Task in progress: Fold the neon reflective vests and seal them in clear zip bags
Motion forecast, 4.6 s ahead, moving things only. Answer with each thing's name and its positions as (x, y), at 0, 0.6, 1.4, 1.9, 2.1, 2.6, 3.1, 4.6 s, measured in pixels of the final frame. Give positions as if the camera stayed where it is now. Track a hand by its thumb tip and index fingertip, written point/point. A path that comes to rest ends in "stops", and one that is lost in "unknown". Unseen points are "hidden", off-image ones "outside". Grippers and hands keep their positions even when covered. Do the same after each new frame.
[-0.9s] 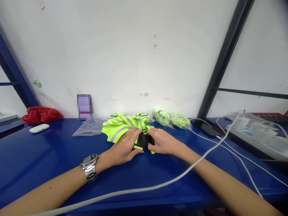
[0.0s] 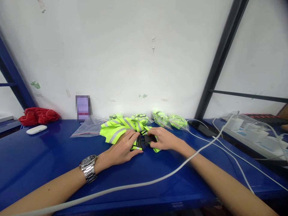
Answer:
left hand: (142, 151)/(143, 135) (142, 149)/(143, 133) (141, 151)/(142, 135) (141, 152)/(142, 135) (141, 152)/(142, 134) (141, 153)/(143, 135) (141, 153)/(143, 136) (150, 140)/(148, 140)
right hand: (152, 142)/(150, 139) (155, 141)/(150, 136) (155, 141)/(151, 138) (155, 140)/(152, 137) (155, 139)/(153, 137) (151, 125)/(149, 130) (150, 126)/(148, 127) (152, 117)/(152, 124)

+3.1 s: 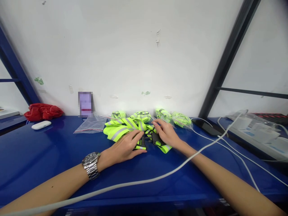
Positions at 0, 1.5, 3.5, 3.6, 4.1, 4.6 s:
neon reflective strap vest with black buckle: (135, 131) (138, 129) (144, 119) (142, 125) (143, 130) (141, 128)
left hand: (144, 151)/(146, 133) (154, 138)/(152, 138) (139, 132)/(141, 130) (140, 138)/(146, 134) unknown
right hand: (154, 124)/(152, 125) (157, 115)/(156, 121) (153, 128)/(150, 127) (154, 135)/(152, 138) (155, 142)/(152, 144) (141, 142)/(148, 146)

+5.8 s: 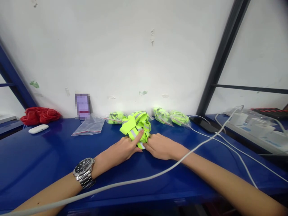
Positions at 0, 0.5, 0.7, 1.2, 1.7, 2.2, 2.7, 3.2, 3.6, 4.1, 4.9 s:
left hand: (141, 150)/(144, 133) (138, 151)/(140, 131) (137, 150)/(140, 132) (137, 145)/(140, 131) (141, 141)/(139, 131) (139, 153)/(141, 136) (140, 151)/(142, 136) (139, 148)/(142, 137) (135, 145)/(141, 138) (136, 146)/(140, 137) (137, 146)/(140, 141)
right hand: (145, 145)/(150, 148) (143, 153)/(148, 146) (140, 152)/(147, 144) (141, 144)/(149, 146) (143, 140)/(150, 144) (144, 150)/(152, 149) (143, 143)/(148, 144) (144, 143)/(150, 145) (150, 143)/(149, 144) (152, 141)/(147, 139) (146, 143)/(146, 146)

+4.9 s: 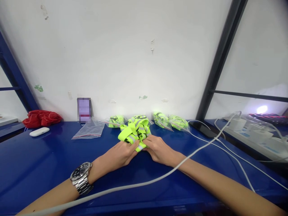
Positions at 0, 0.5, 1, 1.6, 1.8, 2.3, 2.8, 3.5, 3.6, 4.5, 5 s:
neon reflective strap vest with black buckle: (135, 133) (137, 140) (137, 139) (136, 139) (135, 137) (135, 138) stops
left hand: (137, 151)/(139, 146) (140, 147)/(136, 153) (136, 147)/(133, 147) (135, 149)/(132, 151) (135, 156)/(136, 154) (136, 151)/(132, 156) (135, 150)/(135, 153) (136, 142)/(132, 145) (136, 141)/(132, 145) (133, 145)/(132, 148) (134, 153)/(133, 149)
right hand: (145, 147)/(145, 151) (142, 147)/(147, 154) (143, 147)/(144, 149) (138, 164)/(141, 153) (140, 157)/(141, 154) (141, 149)/(145, 148) (142, 149)/(143, 146) (144, 141)/(145, 145) (144, 141)/(145, 138) (139, 156)/(142, 141) (140, 155)/(148, 151)

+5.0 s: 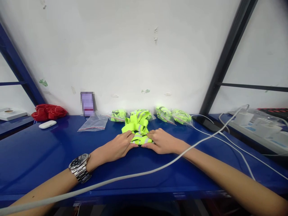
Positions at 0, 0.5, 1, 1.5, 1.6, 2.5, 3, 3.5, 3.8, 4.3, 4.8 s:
neon reflective strap vest with black buckle: (137, 131) (141, 132) (143, 133) (141, 132) (141, 133) (142, 136) (140, 137) (139, 137) (137, 138) (137, 138) (143, 137)
left hand: (137, 144)/(136, 140) (135, 136)/(135, 137) (137, 129)/(134, 133) (135, 129)/(135, 128) (134, 130)/(136, 130) (138, 145)/(135, 139) (139, 135)/(133, 135) (138, 128)/(136, 128) (138, 127)/(137, 130) (138, 125)/(135, 133) (140, 152)/(137, 124)
right hand: (143, 146)/(150, 143) (140, 134)/(158, 139) (142, 126)/(153, 135) (143, 128)/(146, 130) (142, 134)/(147, 134) (142, 148)/(146, 137) (144, 133)/(144, 132) (144, 127)/(145, 128) (140, 148)/(140, 128) (143, 146)/(139, 131) (143, 139)/(141, 128)

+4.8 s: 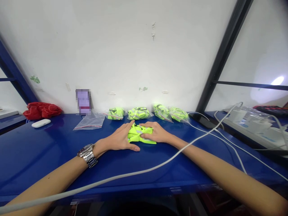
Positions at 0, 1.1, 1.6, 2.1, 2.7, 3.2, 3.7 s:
neon reflective strap vest with black buckle: (140, 134) (142, 119) (144, 118) (145, 117) (149, 119) (141, 118) (135, 113)
left hand: (137, 148)/(134, 121) (134, 112)/(131, 106) (129, 107)/(131, 108) unknown
right hand: (141, 136)/(138, 124) (142, 121)/(143, 112) (145, 117)/(147, 108) (147, 115)/(149, 107) (149, 117)/(149, 116) (147, 117)/(142, 111) (141, 123)/(147, 105)

